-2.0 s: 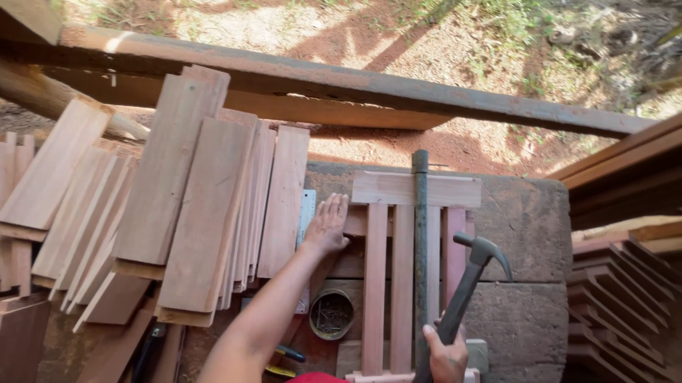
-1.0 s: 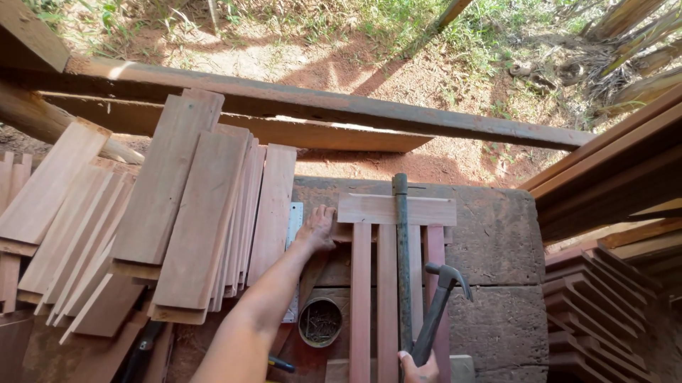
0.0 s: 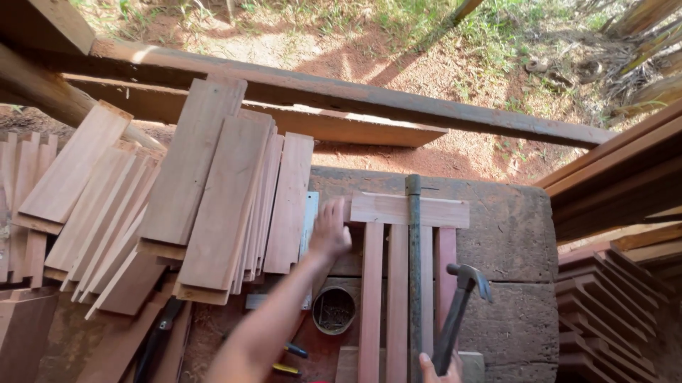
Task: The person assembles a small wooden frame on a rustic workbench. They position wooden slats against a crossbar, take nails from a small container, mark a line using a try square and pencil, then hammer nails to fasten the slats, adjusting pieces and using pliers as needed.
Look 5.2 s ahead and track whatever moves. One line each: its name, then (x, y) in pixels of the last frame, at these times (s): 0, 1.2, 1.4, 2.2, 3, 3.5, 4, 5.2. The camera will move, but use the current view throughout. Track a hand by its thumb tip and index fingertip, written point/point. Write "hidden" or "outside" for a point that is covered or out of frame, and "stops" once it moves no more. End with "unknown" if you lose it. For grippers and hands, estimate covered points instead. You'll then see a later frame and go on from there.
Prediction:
claw hammer: (454, 317) (389, 261) (408, 272) (402, 259) (390, 265) (388, 262) (395, 305) (442, 357)
left hand: (338, 230)/(342, 199) (372, 251)/(362, 248) (372, 251)/(361, 249) (372, 251)/(363, 250) (372, 253)/(362, 251) (371, 246)/(365, 246) (327, 307)/(327, 291) (281, 366)/(279, 356)
right hand: (425, 359)/(437, 345) (384, 285)/(390, 281) (393, 298)/(399, 293) (391, 283)/(396, 280) (385, 283)/(392, 282) (383, 280)/(390, 282) (389, 335)/(398, 325) outside/(444, 376)

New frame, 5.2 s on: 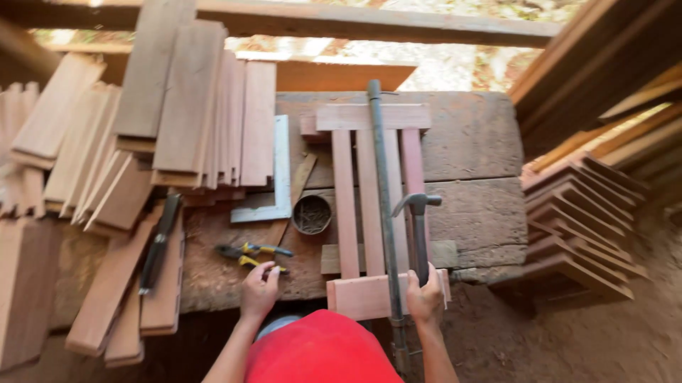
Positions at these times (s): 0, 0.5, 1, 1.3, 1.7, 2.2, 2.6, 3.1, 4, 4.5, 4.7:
claw hammer: (420, 247) (453, 249) (449, 255) stops
yellow and black pliers: (250, 254) (250, 254) (253, 268) (250, 271) (296, 266) (368, 295) (365, 293) (351, 256) (357, 266) (350, 271) (357, 266)
small metal nail: hidden hidden hidden hidden hidden hidden (315, 216) (323, 233) (335, 240) (333, 241) (343, 242)
left hand: (275, 271)/(273, 266) (273, 256)/(273, 251) (257, 282)/(267, 257) (256, 283)/(262, 256) (303, 292)/(310, 273) (316, 223)/(318, 221) (311, 216)/(314, 217) (317, 233)/(321, 233) (330, 243)/(331, 225) (329, 253)/(333, 234) (340, 250)/(342, 245)
right hand: (412, 274)/(422, 263) (452, 260)/(464, 251) (327, 287)/(330, 274) (289, 294)/(294, 264) (320, 295)/(325, 249) (351, 317)/(355, 301) (351, 317)/(355, 299) (336, 270)/(336, 263) (346, 287)/(349, 266) (342, 285)/(347, 262) (345, 277)/(352, 257)

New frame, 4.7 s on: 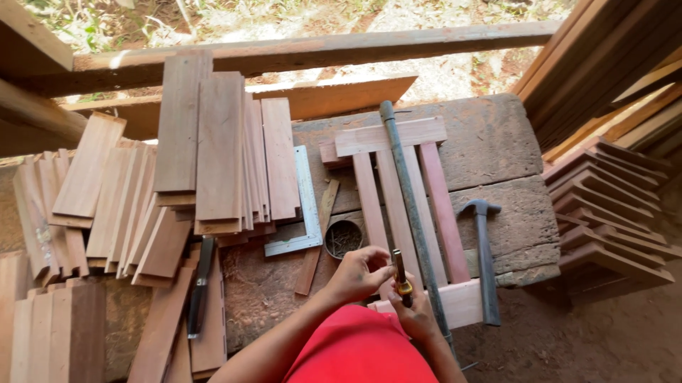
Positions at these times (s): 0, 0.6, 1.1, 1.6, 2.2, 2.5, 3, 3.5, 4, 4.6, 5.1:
yellow and black pliers: (403, 283) (408, 284) (421, 287) (429, 307) (427, 309) (426, 309) (441, 306) (427, 301) (422, 302) (402, 290) (363, 289)
small metal nail: (392, 263) (400, 265) (415, 279) hidden hidden hidden (427, 300) hidden hidden hidden hidden
left hand: (390, 271)/(391, 266) (398, 266)/(400, 265) (408, 282)/(409, 278) (421, 318)/(425, 309) (419, 317)/(422, 309) (420, 315)/(423, 305) (414, 305)/(419, 296) (413, 310)/(418, 301) (417, 312)/(419, 302) (411, 297)/(420, 273) (357, 278)/(356, 267)
right hand: (392, 296)/(395, 275) (395, 293)/(400, 271) (402, 298)/(416, 267) (407, 299)/(427, 277) (407, 298)/(424, 281) (405, 298)/(423, 282) (417, 305)/(440, 278) (405, 296)/(428, 270) (401, 296)/(423, 274) (404, 300)/(404, 278) (366, 307)/(374, 281)

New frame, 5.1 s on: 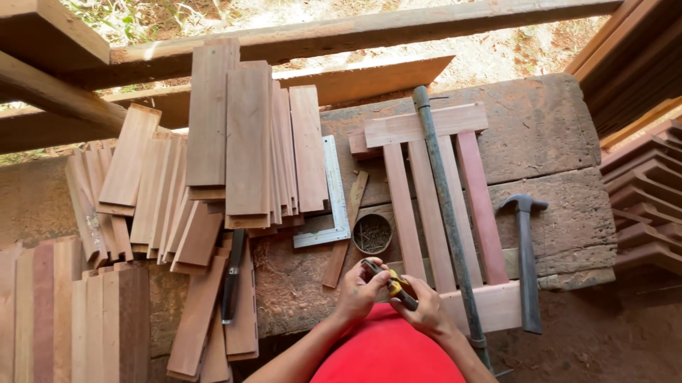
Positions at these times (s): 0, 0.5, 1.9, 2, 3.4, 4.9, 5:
claw hammer: (526, 256) (526, 256) (530, 240) (529, 241) (534, 237) (439, 160) (436, 159)
yellow and black pliers: (391, 284) (361, 285) (360, 253) stops
small metal nail: hidden hidden (400, 142) (403, 139) (420, 130) stops
left hand: (385, 275)/(384, 264) (344, 277)/(352, 292) (396, 147)/(399, 144) (400, 141)/(404, 142) (420, 127)/(419, 131) (418, 135)/(416, 137) (419, 136)/(418, 135)
right hand: (394, 303)/(402, 276) (378, 300)/(391, 287) (511, 278)/(539, 271) (510, 279)/(539, 273) (516, 280)/(544, 273) (445, 203)/(453, 197) (445, 204)/(452, 198)

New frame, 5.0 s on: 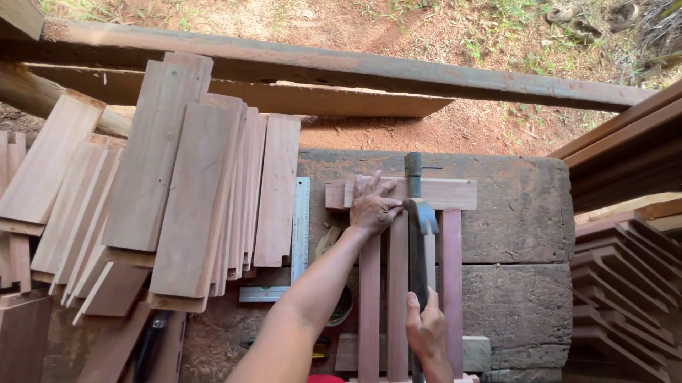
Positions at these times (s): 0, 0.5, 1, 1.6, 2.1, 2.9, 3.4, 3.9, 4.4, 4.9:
claw hammer: (418, 264) (447, 269) (455, 270) (419, 264) (410, 262) (405, 258) (399, 284) (460, 354) (473, 328) (474, 336)
yellow and black pliers: (318, 348) (318, 348) (318, 348) (318, 348) (318, 348) (318, 348) (318, 348) (318, 348) (318, 348) (296, 356)
left hand: (403, 208)/(401, 206) (381, 173)/(377, 171) (381, 176)/(374, 179) (381, 175)/(374, 179) (381, 174)/(373, 176) (379, 172)/(372, 176) (377, 172)/(369, 162) (273, 345)/(275, 338) (265, 350)/(268, 339) (286, 358)/(289, 332)
right hand: (414, 298)/(423, 288) (429, 307)/(431, 297) (433, 303)/(434, 298) (404, 289)/(406, 288) (400, 286)/(395, 294) (397, 283)/(389, 293) (393, 308)/(387, 318) outside/(467, 374) (458, 373)/(474, 363) outside/(331, 362)

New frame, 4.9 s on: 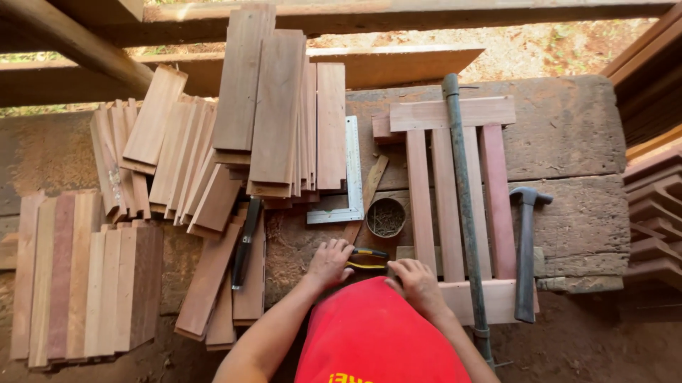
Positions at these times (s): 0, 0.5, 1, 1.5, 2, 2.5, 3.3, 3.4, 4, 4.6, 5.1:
yellow and black pliers: (359, 259) (382, 278) (415, 281) (416, 279) (419, 281) (420, 279) (411, 261) (413, 263) (421, 263) (451, 267) (461, 280)
small metal nail: hidden hidden hidden hidden (397, 201) (397, 205) (401, 230) (402, 234) (414, 242) (440, 253) (462, 286)
left hand: (350, 269)/(350, 246) (387, 274)/(374, 274) (386, 212)/(390, 210) (386, 209)/(386, 208) (391, 209)/(397, 199) (396, 203)/(400, 200) (395, 241)/(399, 242) (395, 243)/(398, 244) (410, 247)/(412, 246) (428, 254)/(429, 253) (443, 290)/(459, 284)
right hand: (388, 279)/(391, 261) (390, 281)/(386, 258) (415, 302)/(423, 278) (415, 303)/(424, 274) (414, 304)/(425, 276) (414, 302)/(425, 275) (405, 285)/(403, 262) (404, 285)/(403, 264) (408, 277)/(411, 264) (430, 277)/(447, 248) (432, 281)/(461, 256)

